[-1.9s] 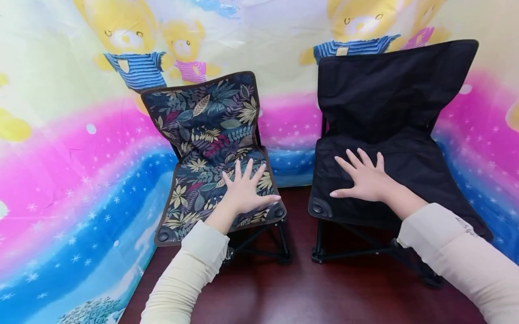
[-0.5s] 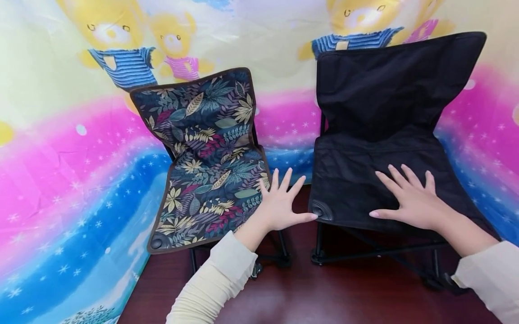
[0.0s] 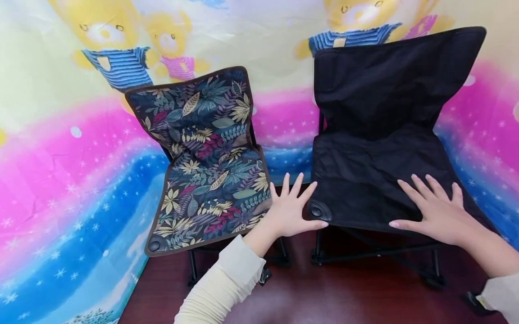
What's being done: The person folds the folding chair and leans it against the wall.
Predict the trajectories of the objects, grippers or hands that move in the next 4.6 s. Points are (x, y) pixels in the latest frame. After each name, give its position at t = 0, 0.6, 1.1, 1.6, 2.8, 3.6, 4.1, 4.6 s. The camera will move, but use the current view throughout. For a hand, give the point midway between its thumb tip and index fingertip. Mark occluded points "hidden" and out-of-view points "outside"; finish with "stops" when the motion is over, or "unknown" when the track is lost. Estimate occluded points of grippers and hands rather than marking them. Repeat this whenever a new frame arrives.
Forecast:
right hand: (402, 200) (426, 212) (441, 224) (445, 231) (472, 231) (479, 231) (484, 235) (486, 236)

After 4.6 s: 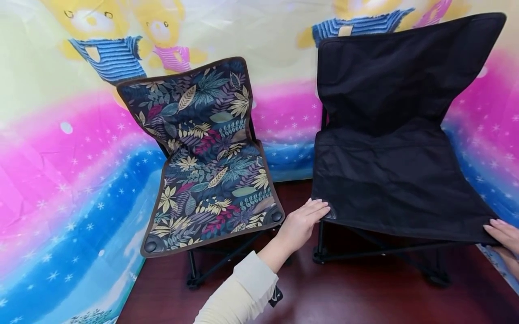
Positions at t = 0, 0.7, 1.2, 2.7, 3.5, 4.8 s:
black folding chair: (387, 141) (384, 143) (382, 144) (377, 148) (373, 149) (369, 148)
left hand: (328, 213) (329, 210) (329, 207) (331, 201) (330, 195) (331, 190)
right hand: (494, 236) (490, 227) (486, 220) (474, 209) (464, 202) (450, 194)

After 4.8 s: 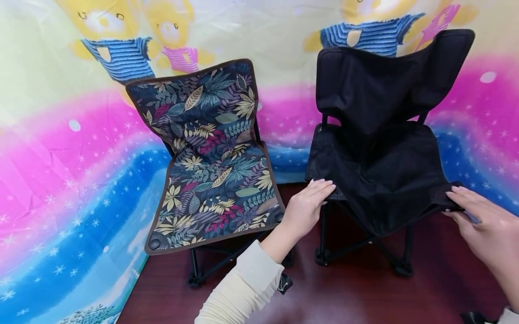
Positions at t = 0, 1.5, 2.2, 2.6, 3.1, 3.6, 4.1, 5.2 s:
black folding chair: (374, 151) (372, 153) (371, 153) (369, 153) (367, 154) (365, 155) stops
right hand: (455, 200) (444, 194) (438, 193) (432, 192) (423, 190) (416, 189) (412, 187) (402, 184)

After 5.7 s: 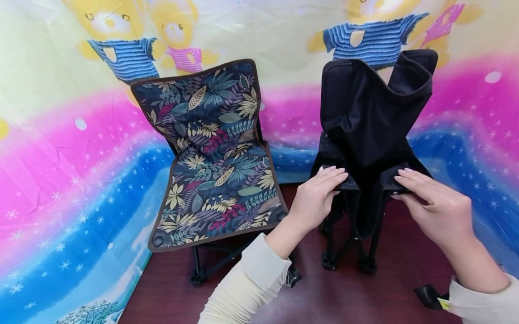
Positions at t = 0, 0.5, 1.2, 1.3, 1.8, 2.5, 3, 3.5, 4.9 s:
right hand: (400, 184) (395, 184) (394, 184) (394, 184) (391, 183) (384, 180) (381, 180) (381, 180) (386, 181)

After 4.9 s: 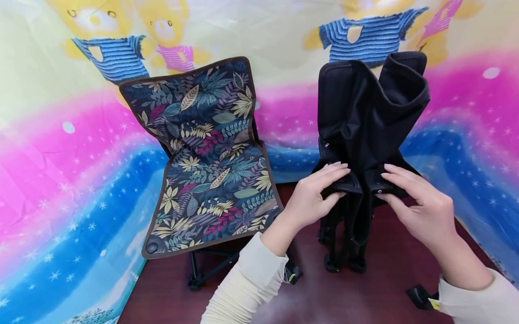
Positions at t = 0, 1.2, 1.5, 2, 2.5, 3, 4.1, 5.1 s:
left hand: (352, 181) (331, 189) (329, 196) (326, 206) (323, 215) (322, 222) (328, 233) (335, 233)
right hand: (387, 185) (405, 198) (400, 206) (393, 213) (389, 220) (385, 224) (380, 232) (374, 229)

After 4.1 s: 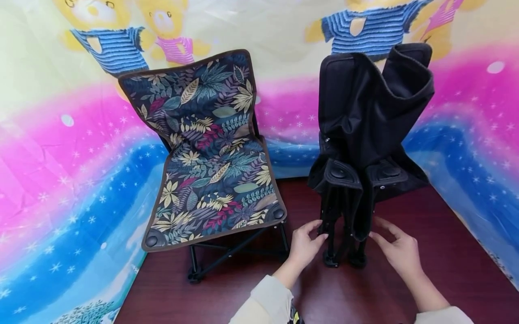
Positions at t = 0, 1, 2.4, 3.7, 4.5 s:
black folding chair: (365, 153) (365, 153) (366, 153) (360, 146) (355, 141)
left hand: (328, 228) (334, 229) (337, 227) (333, 219) (331, 210)
right hand: (379, 229) (373, 226) (375, 225) (368, 218) (364, 210)

